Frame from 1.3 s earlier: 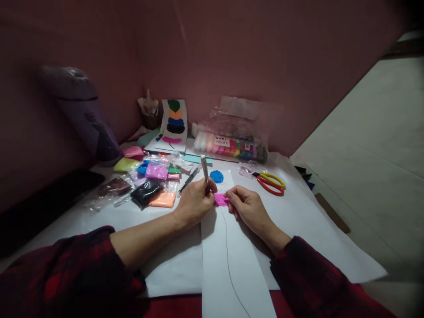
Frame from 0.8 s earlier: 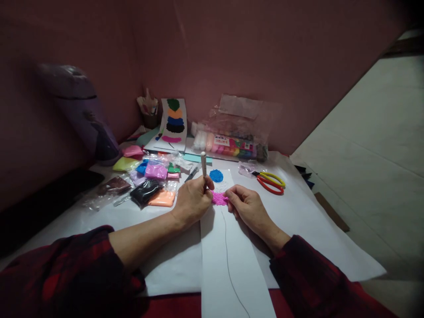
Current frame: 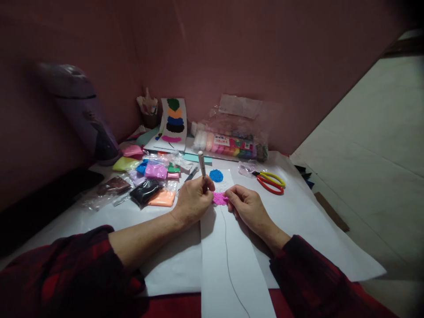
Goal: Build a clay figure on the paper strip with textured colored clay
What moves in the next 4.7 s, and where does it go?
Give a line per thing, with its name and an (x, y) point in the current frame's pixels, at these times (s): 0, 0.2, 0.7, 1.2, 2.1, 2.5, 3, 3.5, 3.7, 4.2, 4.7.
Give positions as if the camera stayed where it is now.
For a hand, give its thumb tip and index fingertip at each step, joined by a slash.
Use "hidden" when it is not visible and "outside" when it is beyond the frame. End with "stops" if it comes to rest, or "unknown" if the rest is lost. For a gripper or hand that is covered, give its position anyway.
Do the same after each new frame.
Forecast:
silver metal fork: (203, 170) (204, 171) (201, 169) (205, 171) (200, 169) (199, 169) (201, 169) (201, 169) (201, 169) (219, 182) (220, 182)
left hand: (207, 192)/(212, 192) (205, 193)/(212, 192) (202, 190)/(208, 188) (209, 194)/(214, 194) (206, 190)/(210, 190) (204, 189)/(209, 187) (203, 190)/(209, 189) (203, 190)/(209, 188) (203, 189)/(208, 188) (212, 196)/(219, 197) (213, 196)/(219, 197)

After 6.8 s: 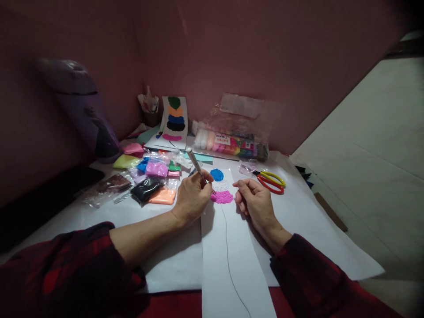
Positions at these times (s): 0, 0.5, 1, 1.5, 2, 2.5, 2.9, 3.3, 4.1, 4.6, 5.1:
silver metal fork: (198, 168) (201, 168) (203, 169) (205, 169) (204, 169) (205, 169) (207, 171) (227, 188) (226, 198) (217, 190) (219, 189)
left hand: (208, 184)/(211, 183) (206, 187)/(212, 184) (205, 187)/(211, 184) (206, 188)/(213, 186) (205, 187)/(211, 184) (203, 186)/(210, 183) (206, 187)/(213, 182) (217, 193)/(222, 191) (224, 196)/(226, 197) (224, 193)/(222, 196) (228, 193)/(226, 197)
right hand: (238, 179)/(236, 187) (231, 185)/(231, 192) (228, 187)/(228, 195) (228, 188)/(228, 196) (228, 188)/(227, 196) (228, 188)/(228, 198) (227, 189)/(227, 198) (227, 190)/(226, 199) (228, 192)/(227, 201) (227, 192)/(226, 201) (226, 195)/(224, 200)

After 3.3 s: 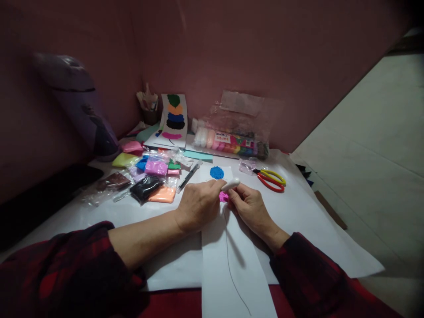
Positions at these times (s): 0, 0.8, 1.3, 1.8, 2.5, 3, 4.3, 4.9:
silver metal fork: (227, 186) (226, 197) (217, 188) (219, 187) (253, 170) (252, 176) (252, 173) (254, 173)
left hand: (217, 191)/(222, 190) (224, 194)/(226, 195) (224, 191)/(222, 194) (228, 192)/(226, 196) (234, 236)/(236, 232) (235, 237)/(237, 233) (235, 235)/(239, 229) (234, 234)/(239, 229)
right hand: (227, 189)/(226, 197) (228, 191)/(227, 199) (227, 191)/(226, 200) (226, 194)/(224, 199) (233, 186)/(233, 188) (229, 189)/(230, 192) (234, 187)/(234, 189) (236, 185)/(236, 186)

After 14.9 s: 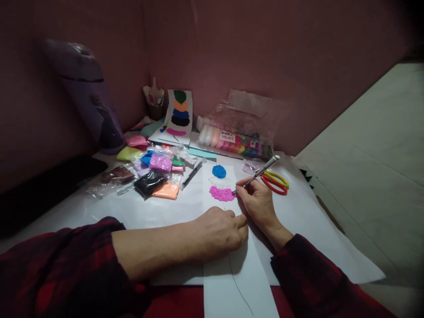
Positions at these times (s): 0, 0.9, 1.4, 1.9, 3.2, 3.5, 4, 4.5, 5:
silver metal fork: (257, 174) (260, 174) (260, 173) (260, 175) (262, 175) (268, 173) (262, 172) stops
right hand: (238, 186)/(237, 187) (240, 185)/(240, 186) (239, 185)/(239, 185) (237, 183)/(237, 184) (238, 182)/(239, 182) (250, 174)/(245, 180) (246, 176)/(243, 177) (240, 179)/(238, 179) (242, 178)/(240, 179)

